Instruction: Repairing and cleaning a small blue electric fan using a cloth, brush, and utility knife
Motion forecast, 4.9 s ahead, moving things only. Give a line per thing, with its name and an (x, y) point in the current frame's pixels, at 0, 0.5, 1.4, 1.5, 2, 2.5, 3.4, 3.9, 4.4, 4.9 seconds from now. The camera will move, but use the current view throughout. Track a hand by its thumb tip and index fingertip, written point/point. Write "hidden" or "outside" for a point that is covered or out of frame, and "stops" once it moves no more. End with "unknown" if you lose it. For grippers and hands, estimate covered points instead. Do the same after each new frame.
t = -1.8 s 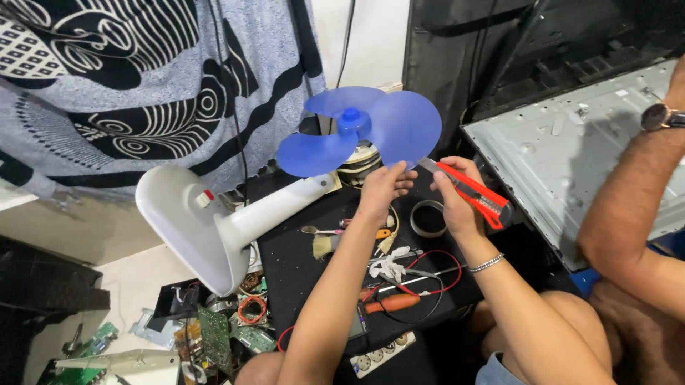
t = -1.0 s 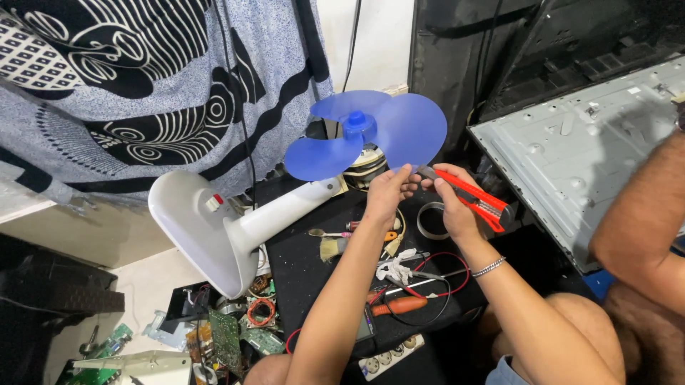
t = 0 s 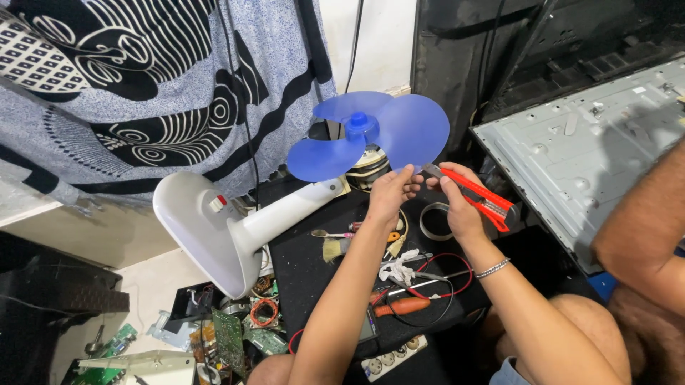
red utility knife: (475, 195) (479, 195) (443, 186) (436, 194) (415, 201) (415, 201) (409, 204) stops
left hand: (411, 164)/(415, 175) (412, 164)/(417, 175) (392, 171)/(397, 178) (386, 173)/(389, 179) (362, 182)/(365, 189) (357, 185)/(361, 193) (353, 181)/(347, 185) stops
right hand: (441, 177)/(439, 164) (442, 176)/(439, 163) (424, 195)/(433, 192) (420, 199)/(433, 188) (385, 224)/(384, 214) (418, 160)/(414, 168) (416, 217)/(407, 209) (405, 224)/(407, 205) (409, 214)/(409, 195) (402, 214)/(399, 199)

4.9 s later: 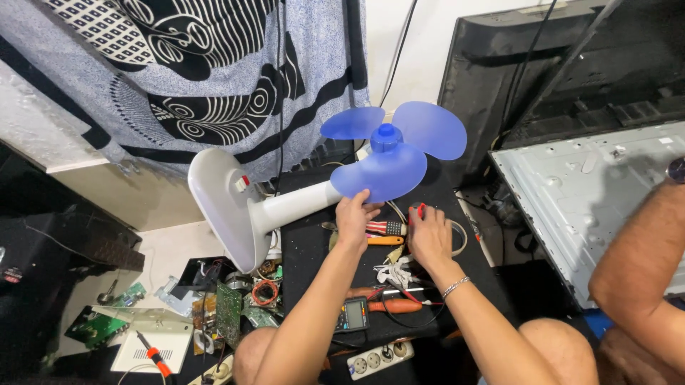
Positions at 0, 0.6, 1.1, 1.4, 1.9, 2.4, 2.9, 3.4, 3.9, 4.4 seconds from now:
small white cloth: (396, 273) (387, 271) (446, 189) (450, 162) (434, 192) (436, 198) (435, 195) (400, 228) hidden hidden
orange-handled paintbrush: (371, 241) (371, 241) (371, 241) (371, 241) (371, 241) (371, 241) (371, 241) (371, 241) (371, 241) (341, 244)
left hand: (367, 189)/(365, 189) (365, 182)/(362, 185) (367, 185)/(363, 187) (363, 187)/(359, 188) (392, 174)/(393, 180) (409, 185)/(410, 187) (399, 183)/(403, 187) (395, 184)/(398, 189) stops
right hand: (409, 229)/(408, 213) (388, 274)/(398, 261) (448, 185)/(453, 183) (453, 149)/(449, 156) (428, 187)/(423, 198) (440, 186)/(424, 201) (437, 182)/(434, 192) (401, 227)/(402, 233) (392, 242)/(390, 240) (375, 244)/(380, 244)

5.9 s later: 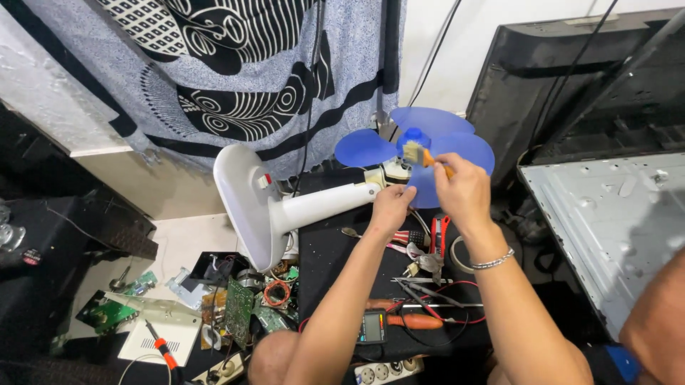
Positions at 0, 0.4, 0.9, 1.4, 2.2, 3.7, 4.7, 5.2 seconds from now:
orange-handled paintbrush: (427, 159) (429, 154) (437, 152) (425, 156) (444, 155) (556, 153) (494, 165) (489, 144)
left hand: (412, 187)/(412, 190) (414, 190)/(414, 192) (413, 191)/(414, 193) (415, 190)/(416, 194) (417, 191)/(419, 194) (398, 188)/(402, 192) (388, 177)/(382, 181) (364, 175)/(361, 178)
right hand: (438, 164)/(435, 160) (445, 161)/(443, 154) (448, 162)/(443, 153) (433, 165)/(429, 157) (448, 158)/(445, 157) (540, 130)/(532, 148) (471, 157)/(463, 160) (497, 134)/(484, 146)

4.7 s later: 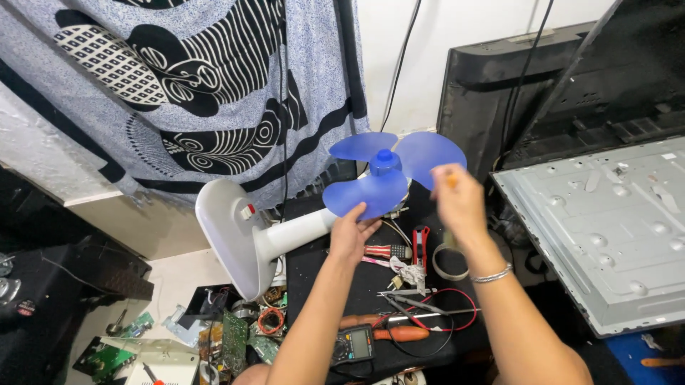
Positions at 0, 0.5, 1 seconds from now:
orange-handled paintbrush: (451, 180) (434, 163) (409, 163)
left hand: (364, 199)/(362, 202) (344, 199)/(343, 202) (345, 202)/(343, 204)
right hand: (438, 173)/(431, 177) (452, 151)/(443, 163) (428, 173)/(424, 167)

